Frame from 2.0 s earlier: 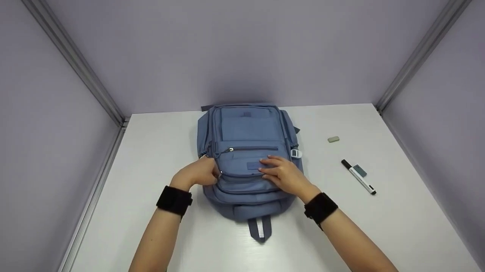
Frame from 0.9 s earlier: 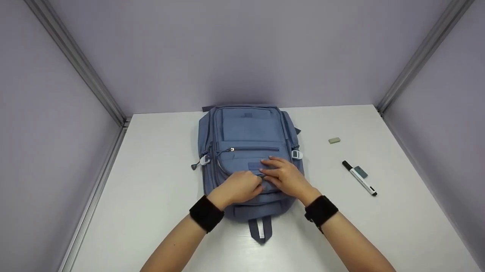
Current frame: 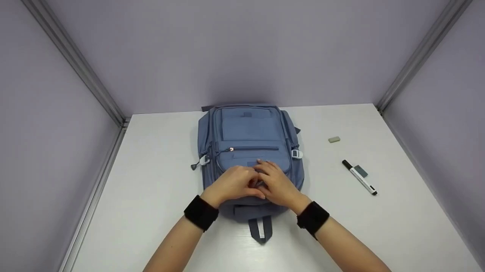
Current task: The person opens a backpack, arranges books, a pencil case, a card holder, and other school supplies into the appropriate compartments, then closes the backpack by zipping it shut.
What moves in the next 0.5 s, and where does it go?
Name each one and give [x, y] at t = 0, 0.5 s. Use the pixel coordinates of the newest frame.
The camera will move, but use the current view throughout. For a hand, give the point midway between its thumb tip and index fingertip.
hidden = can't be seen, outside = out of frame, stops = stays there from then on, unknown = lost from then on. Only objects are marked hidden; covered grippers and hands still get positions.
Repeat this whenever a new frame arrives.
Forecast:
left hand: [259, 189] [252, 174]

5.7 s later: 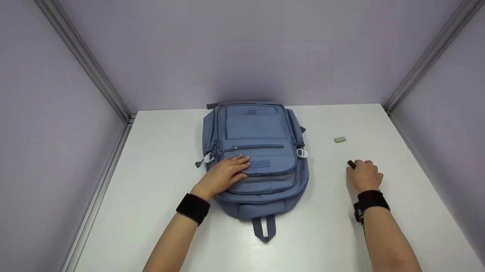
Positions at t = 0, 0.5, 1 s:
left hand: [249, 169] [247, 167] [242, 151]

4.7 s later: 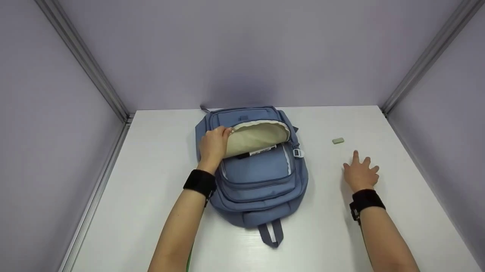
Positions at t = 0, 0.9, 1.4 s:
right hand: [349, 157] [353, 167] [322, 139]

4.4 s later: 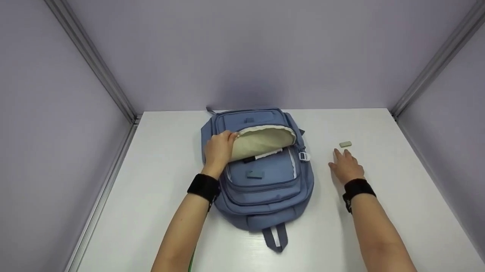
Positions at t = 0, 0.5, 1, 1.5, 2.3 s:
small beige eraser: [346, 144] [346, 144] [346, 144] [342, 142] [333, 153]

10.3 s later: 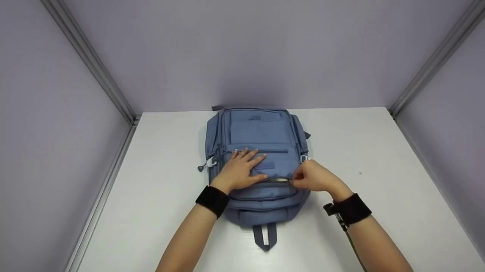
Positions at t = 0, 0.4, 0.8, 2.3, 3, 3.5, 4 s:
right hand: [297, 182] [275, 186] [264, 187] [266, 172] stops

